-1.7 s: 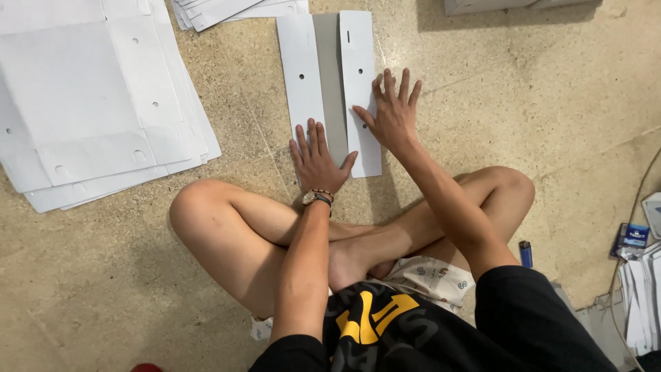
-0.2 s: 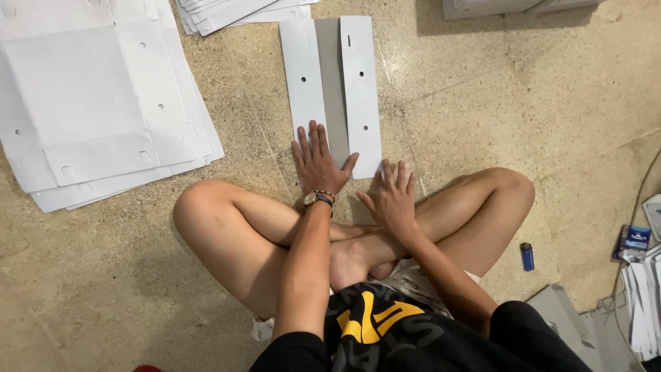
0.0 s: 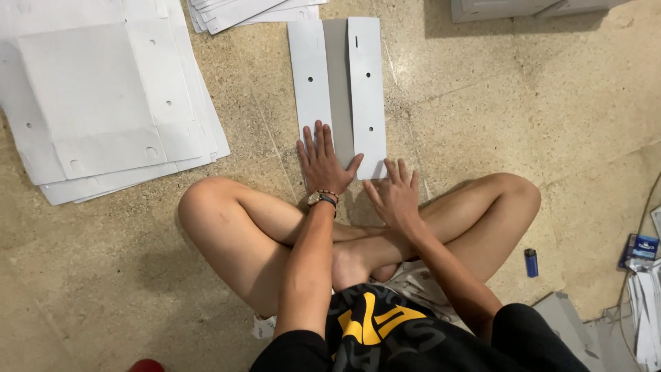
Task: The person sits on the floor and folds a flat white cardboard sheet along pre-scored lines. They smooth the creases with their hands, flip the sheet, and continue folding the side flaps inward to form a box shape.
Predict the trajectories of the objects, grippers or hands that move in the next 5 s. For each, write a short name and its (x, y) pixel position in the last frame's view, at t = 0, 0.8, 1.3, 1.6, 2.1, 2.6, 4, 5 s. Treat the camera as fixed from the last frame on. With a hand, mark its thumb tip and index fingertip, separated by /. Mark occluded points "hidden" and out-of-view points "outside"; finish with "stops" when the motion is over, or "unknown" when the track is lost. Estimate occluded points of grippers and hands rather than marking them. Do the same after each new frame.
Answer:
left hand: (363, 155)/(326, 125) (307, 68)/(285, 50) (302, 53)/(285, 27) (311, 58)/(288, 36) (310, 73)/(286, 50) (319, 94)/(290, 62) (333, 142)/(300, 123) (340, 166)/(302, 150)
right hand: (360, 185)/(378, 186) (324, 146)/(323, 118) stops

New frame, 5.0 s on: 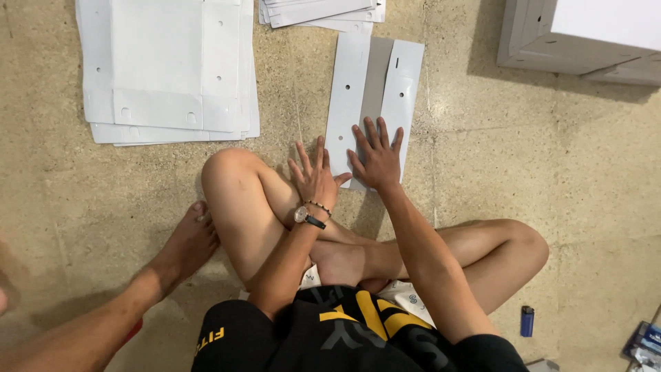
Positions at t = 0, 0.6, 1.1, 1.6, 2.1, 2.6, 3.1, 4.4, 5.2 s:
white and grey cardboard box sheet: (373, 112) (372, 108) (370, 112) (384, 127) (383, 123) (382, 122) (382, 122) (377, 129) (378, 119)
left hand: (356, 172)/(325, 149) (354, 201)/(323, 175) (356, 188)/(331, 188) (368, 188)/(364, 153) (306, 163)/(318, 129) (315, 191)/(324, 145) (325, 187)/(325, 161) (347, 206)/(324, 150) (351, 155)/(332, 151)
right hand: (347, 150)/(351, 124) (347, 150)/(351, 125) (344, 153)/(352, 123) (394, 167)/(396, 130) (419, 194)/(435, 157) (418, 212)/(422, 168) (441, 168)/(459, 156) (383, 210)/(419, 166) (396, 175)/(419, 184)

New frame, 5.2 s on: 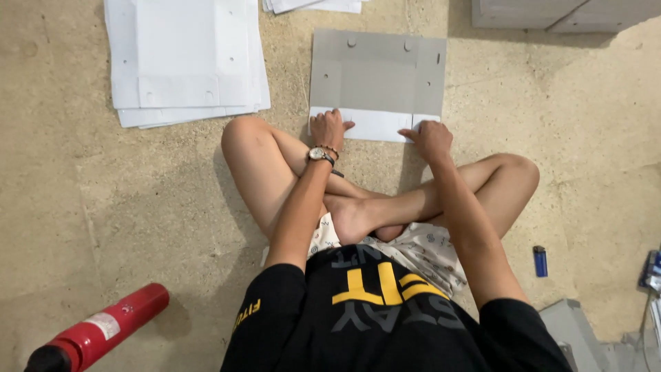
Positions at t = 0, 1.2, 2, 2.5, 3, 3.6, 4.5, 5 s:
left hand: (355, 124)/(338, 123) (373, 138)/(344, 127) (355, 127)/(343, 131) (355, 131)/(340, 131) (369, 127)/(341, 122) (354, 127)/(344, 128) (353, 124)/(344, 128) (365, 127)/(340, 119)
right hand: (399, 133)/(421, 140) (383, 134)/(414, 138) (397, 133)/(414, 142) (389, 134)/(412, 141) (381, 127)/(415, 130) (403, 132)/(410, 130) (397, 132)/(411, 135) (381, 130)/(405, 129)

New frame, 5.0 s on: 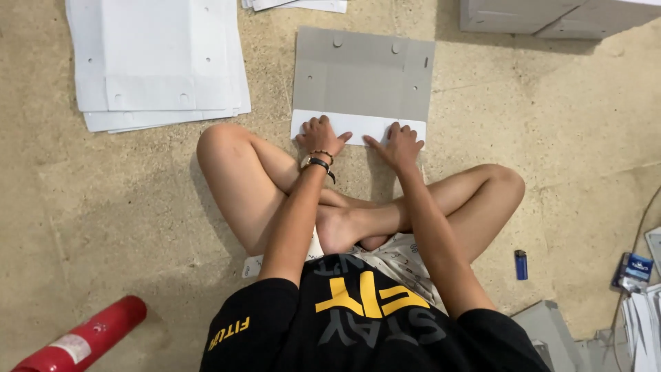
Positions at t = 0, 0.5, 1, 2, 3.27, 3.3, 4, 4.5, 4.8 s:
white and grey cardboard box sheet: (362, 88) (364, 90) (362, 92) (361, 91) (364, 101) (362, 101) (358, 108) (360, 116) (361, 108)
left hand: (351, 133)/(326, 124) (345, 136)/(327, 132) (350, 135)/(326, 129) (338, 133)/(319, 134) (338, 175)/(345, 122) (330, 171)/(341, 120) (307, 113)/(303, 92) (331, 142)/(310, 126) (311, 158)/(314, 122)
right hand: (367, 137)/(391, 135) (379, 136)/(393, 138) (366, 142)/(392, 138) (383, 136)/(398, 143) (370, 150)/(381, 135) (373, 149)/(383, 133) (416, 134)/(424, 129) (384, 178)/(397, 146) (381, 168)/(397, 150)

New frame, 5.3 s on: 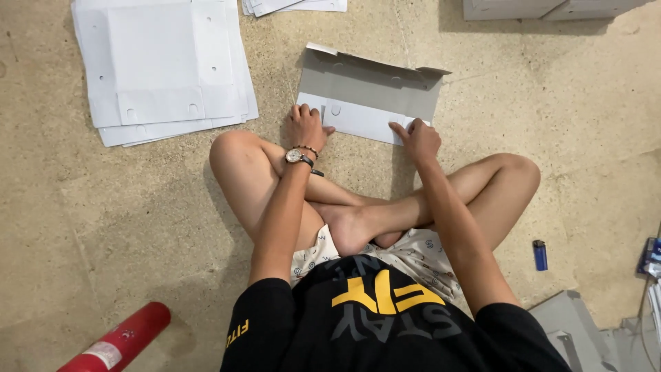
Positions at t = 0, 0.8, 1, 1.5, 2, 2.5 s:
left hand: (335, 130)/(316, 119) (345, 123)/(324, 121) (357, 125)/(324, 121) (358, 124)/(322, 117) (358, 125)/(325, 120) (364, 125)/(326, 120)
right hand: (391, 123)/(410, 135) (367, 134)/(398, 134) (361, 136)/(397, 133) (365, 132)/(396, 132) (368, 127)/(396, 129) (364, 124)/(396, 132)

